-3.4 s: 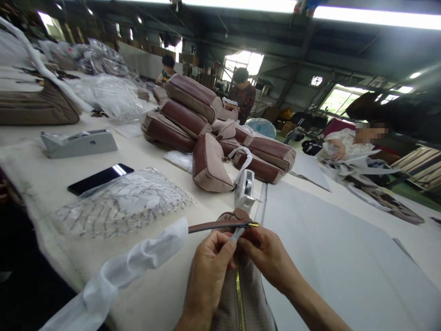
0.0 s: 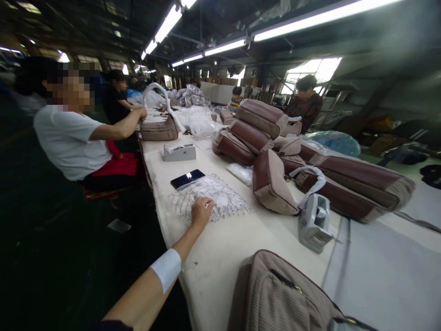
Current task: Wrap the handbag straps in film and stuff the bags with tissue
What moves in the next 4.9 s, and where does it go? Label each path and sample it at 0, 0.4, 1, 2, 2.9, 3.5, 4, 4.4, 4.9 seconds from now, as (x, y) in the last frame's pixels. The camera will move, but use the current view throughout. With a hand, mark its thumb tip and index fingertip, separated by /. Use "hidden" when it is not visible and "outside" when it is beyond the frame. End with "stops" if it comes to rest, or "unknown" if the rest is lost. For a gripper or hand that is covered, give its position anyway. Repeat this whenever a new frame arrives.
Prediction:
taupe handbag with wrapped strap: (283, 299) (283, 299) (283, 299) (300, 315) (302, 321) (305, 324) (308, 322) (307, 323) (296, 317)
small white tissue piece: (208, 203) (263, 258) (270, 297) (256, 261) (262, 270) (273, 272) (283, 272) (285, 262) (279, 253)
left hand: (215, 200)/(214, 203) (265, 266)/(261, 262) (274, 287)/(270, 299) (254, 253)/(256, 256) (258, 266)/(264, 267) (269, 265)/(272, 267) (288, 265)/(289, 270) (291, 274)/(289, 252) (291, 258)/(282, 260)

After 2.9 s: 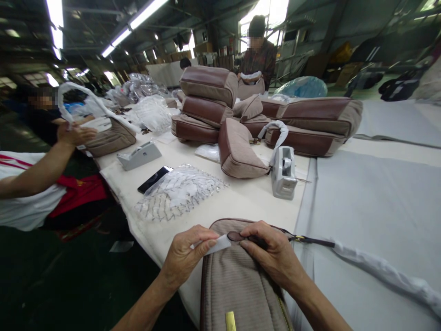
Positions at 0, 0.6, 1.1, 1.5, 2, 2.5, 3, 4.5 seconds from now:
taupe handbag with wrapped strap: (240, 283) (241, 285) (241, 284) (239, 285) (231, 283) (230, 282) (230, 282) (225, 281)
small white tissue piece: (218, 245) (230, 241) (240, 237) (241, 226) (235, 221) (236, 226) (233, 229) (229, 233)
left hand: (213, 242)/(219, 241) (224, 237)/(229, 237) (243, 229)/(246, 232) (240, 238)/(244, 216) (242, 222)/(239, 226) (241, 227)/(237, 231) (236, 221)/(234, 225) (224, 235)/(231, 235)
right hand: (244, 242)/(241, 238) (242, 245)/(238, 243) (254, 236)/(248, 220) (247, 229)/(242, 215) (247, 226)/(245, 233) (247, 230)/(244, 230) (240, 229)/(244, 239) (237, 232)/(235, 237)

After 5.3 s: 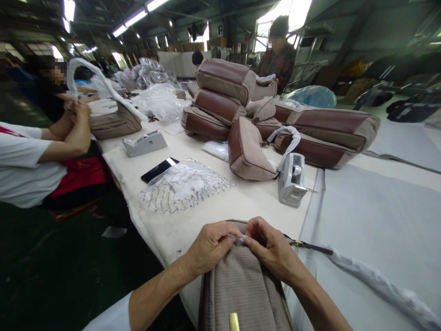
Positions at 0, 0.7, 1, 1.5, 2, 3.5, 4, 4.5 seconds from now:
taupe handbag with wrapped strap: (241, 285) (244, 281) (247, 259) (248, 252) (248, 258) (240, 289) (242, 299) (242, 305)
left hand: (232, 239)/(243, 240) (236, 242)/(238, 245) (234, 240)/(233, 249) (235, 236)/(232, 248) (233, 238)/(232, 247) (232, 248)/(237, 253) (234, 243)/(238, 248) (236, 242)/(234, 248)
right hand: (246, 238)/(248, 238) (251, 243)/(246, 229) (312, 189)/(311, 193) (303, 182)/(307, 186) (299, 192)/(297, 197) (241, 246)/(245, 250) (246, 254)/(252, 239) (237, 248)/(250, 240)

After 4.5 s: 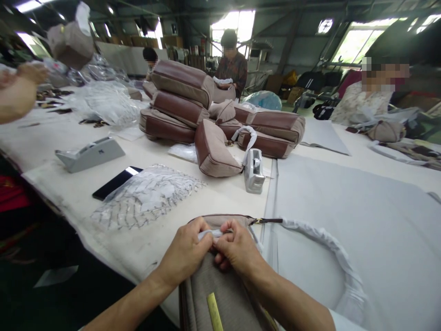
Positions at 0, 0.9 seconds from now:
right hand: (211, 239)/(223, 229) (212, 236)/(209, 237)

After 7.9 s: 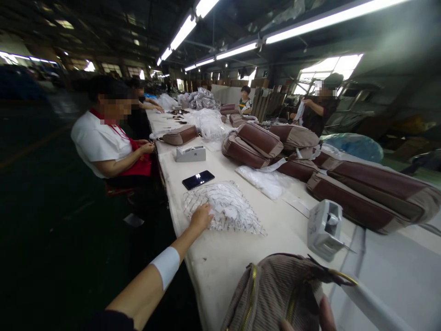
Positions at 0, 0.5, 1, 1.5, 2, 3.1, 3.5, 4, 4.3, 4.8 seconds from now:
taupe handbag with wrapped strap: hidden (286, 300) (286, 300) (279, 325) (285, 325) outside outside outside outside (294, 329)
small white tissue piece: (210, 211) (227, 232) (285, 329) (265, 270) (288, 273) (311, 280) (308, 292) (305, 284) (309, 283) (305, 271)
left hand: (215, 207)/(214, 206) (224, 232)/(226, 232) (287, 311)/(295, 320) (273, 272)/(270, 278) (282, 273)/(290, 274) (319, 284)/(306, 265) (314, 280)/(305, 284) (310, 265)/(304, 272) (310, 257)/(305, 269) (306, 265)/(304, 276)

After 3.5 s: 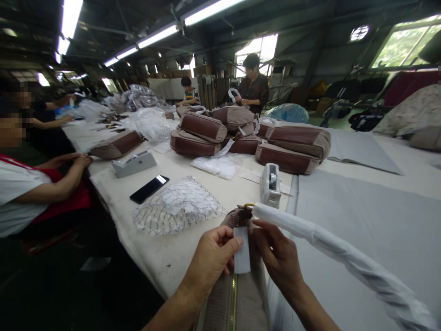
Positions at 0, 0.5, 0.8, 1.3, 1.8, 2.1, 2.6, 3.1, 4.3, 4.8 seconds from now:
taupe handbag with wrapped strap: (236, 290) (234, 290) (235, 290) (237, 286) (238, 275) (242, 259) (240, 269) (241, 269) hidden hidden
small white tissue piece: (241, 250) (236, 245) (239, 243) (234, 235) (231, 224) (223, 229) (223, 239) (224, 239) hidden hidden
left hand: (243, 238)/(240, 244) (238, 227)/(238, 235) (237, 221)/(238, 231) (235, 229)/(237, 238) (230, 229)/(232, 234) (229, 229)/(231, 229) (227, 237)/(228, 234) (230, 239)/(228, 233) unknown
right hand: (257, 233)/(251, 227) (243, 232)/(242, 245) (243, 224)/(240, 231) (243, 230)/(232, 217) (241, 226)/(231, 220) (243, 228)/(236, 230) (242, 229)/(232, 229) unknown

